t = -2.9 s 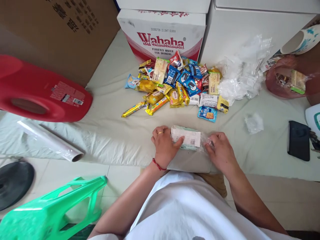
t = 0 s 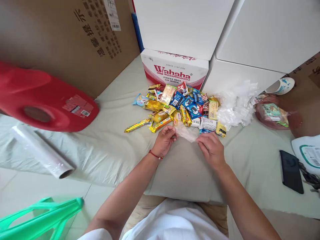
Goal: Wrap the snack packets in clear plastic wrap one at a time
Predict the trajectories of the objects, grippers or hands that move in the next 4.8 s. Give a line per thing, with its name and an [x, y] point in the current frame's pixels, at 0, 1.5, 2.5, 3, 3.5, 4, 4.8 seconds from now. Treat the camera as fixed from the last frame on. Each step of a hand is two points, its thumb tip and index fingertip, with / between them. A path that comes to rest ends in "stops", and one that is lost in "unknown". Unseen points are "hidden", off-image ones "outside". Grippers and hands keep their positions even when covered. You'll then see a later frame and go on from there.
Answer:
clear plastic wrap sheet: [186, 133] [191, 146] [179, 163] [191, 162] [191, 168] [185, 162] [185, 162]
left hand: [179, 129]/[174, 131] [182, 137]/[180, 139] [157, 161]/[153, 156] [175, 152]/[182, 147] [180, 150]/[178, 153] [167, 146]/[167, 152] [162, 145]/[161, 149]

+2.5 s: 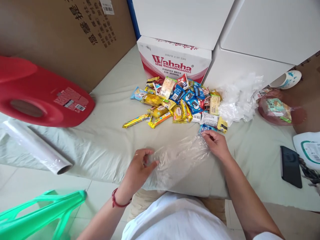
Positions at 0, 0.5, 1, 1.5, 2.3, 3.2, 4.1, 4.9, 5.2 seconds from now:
clear plastic wrap sheet: [179, 159] [191, 158] [191, 164] [185, 159] [185, 158] [188, 162] [180, 163] stops
dark blue snack packets: [193, 102] [193, 102] [193, 102] [193, 102] [193, 102] [193, 102] [193, 102] [191, 94] [188, 93]
left hand: [156, 158]/[152, 152] [175, 148]/[182, 143] [180, 146]/[178, 149] [167, 142]/[166, 148] [162, 141]/[160, 145] [170, 150]/[172, 138] [172, 141]/[175, 130] stops
right hand: [203, 134]/[201, 135] [199, 129]/[196, 127] [186, 147]/[188, 149] [197, 147]/[197, 148] [194, 165]/[186, 161] [208, 198]/[199, 195] [208, 124]/[205, 122] [188, 94]/[192, 100] [184, 98]/[193, 98]

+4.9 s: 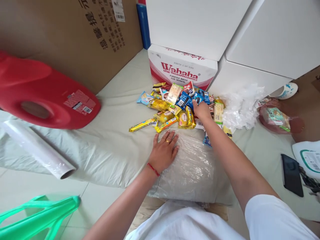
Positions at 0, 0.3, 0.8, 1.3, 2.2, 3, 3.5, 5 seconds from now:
dark blue snack packets: [197, 101] [194, 99] [193, 101] [214, 134] [185, 158] [197, 163] [182, 159] [179, 159]
left hand: [178, 146]/[179, 135] [178, 146]/[179, 136] [177, 146]/[179, 136] [177, 146]/[179, 137] [175, 144]/[178, 136] [175, 144]/[178, 136] [173, 142]/[176, 135] [155, 148]/[157, 142]
right hand: [194, 100]/[197, 106] [189, 103]/[198, 104] [190, 107]/[198, 103] [209, 139]/[211, 134] [184, 158]/[184, 146] [198, 169]/[195, 154] [182, 168]/[182, 149] [195, 211]/[191, 202]

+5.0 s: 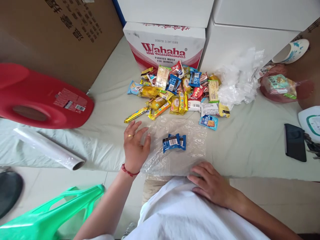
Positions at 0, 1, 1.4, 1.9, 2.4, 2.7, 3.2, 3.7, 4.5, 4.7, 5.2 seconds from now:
clear plastic wrap sheet: [178, 148] [178, 148] [175, 148] [174, 136] [176, 137] [181, 137] [183, 138] [169, 139] [178, 142] [179, 140] [184, 143]
dark blue snack packets: [174, 142] [176, 142] [176, 142] [176, 142] [176, 142] [178, 141] [178, 142] [172, 143] [178, 141] [180, 140] [182, 141]
left hand: [149, 135]/[150, 129] [174, 152]/[176, 136] [151, 175]/[158, 170] [152, 129]/[150, 125] [145, 148]/[150, 143] [169, 140]/[174, 135] [169, 134]/[174, 128] [168, 135]/[166, 132] [172, 136]/[174, 136] [176, 140]/[181, 138] [180, 143]/[174, 136]
right hand: [195, 184]/[190, 177] [196, 174]/[191, 175] [199, 171]/[192, 170] [198, 133]/[196, 135] [186, 123]/[184, 120] [181, 120]/[179, 114] [179, 121]/[179, 122] [177, 153]/[168, 144] [180, 153]/[171, 151] [188, 159]/[178, 156] [191, 144]/[190, 146]

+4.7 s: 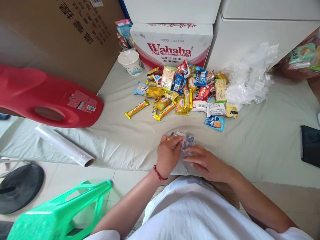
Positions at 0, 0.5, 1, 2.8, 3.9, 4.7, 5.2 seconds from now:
clear plastic wrap sheet: [184, 141] [188, 144] [196, 140] [284, 70] stops
dark blue snack packets: [185, 141] [187, 142] [195, 139] [284, 70] stops
clear plastic wrap sheet: hidden hidden hidden hidden [191, 115] [197, 122] [201, 127]
folded wad of plastic wrap: hidden hidden hidden hidden [190, 116] [220, 88] [220, 86]
left hand: [181, 141]/[186, 139] [184, 144]/[179, 136] [195, 164]/[200, 161] [162, 149]/[162, 146] [186, 110]/[185, 115] [210, 83]/[206, 89] [201, 124]/[198, 127]
right hand: [193, 161]/[183, 157] [196, 145]/[195, 147] [200, 142]/[196, 135] [274, 81]/[268, 83] [202, 108]/[203, 109] unknown

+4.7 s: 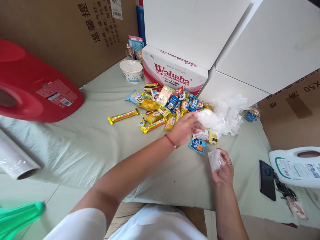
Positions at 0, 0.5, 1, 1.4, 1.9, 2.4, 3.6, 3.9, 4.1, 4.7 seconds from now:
clear plastic wrap sheet: [183, 144] [186, 149] [188, 145] [180, 146] [182, 146] [183, 150] [187, 147] [183, 143] [181, 141] [175, 139]
left hand: [201, 114]/[197, 117] [188, 147]/[183, 149] [175, 136]/[171, 140] [177, 138]/[173, 142] [182, 151]/[179, 145] [183, 147]/[180, 149] [178, 140]/[178, 142] [173, 134]/[171, 139] [173, 135]/[171, 138] [166, 131]/[171, 130]

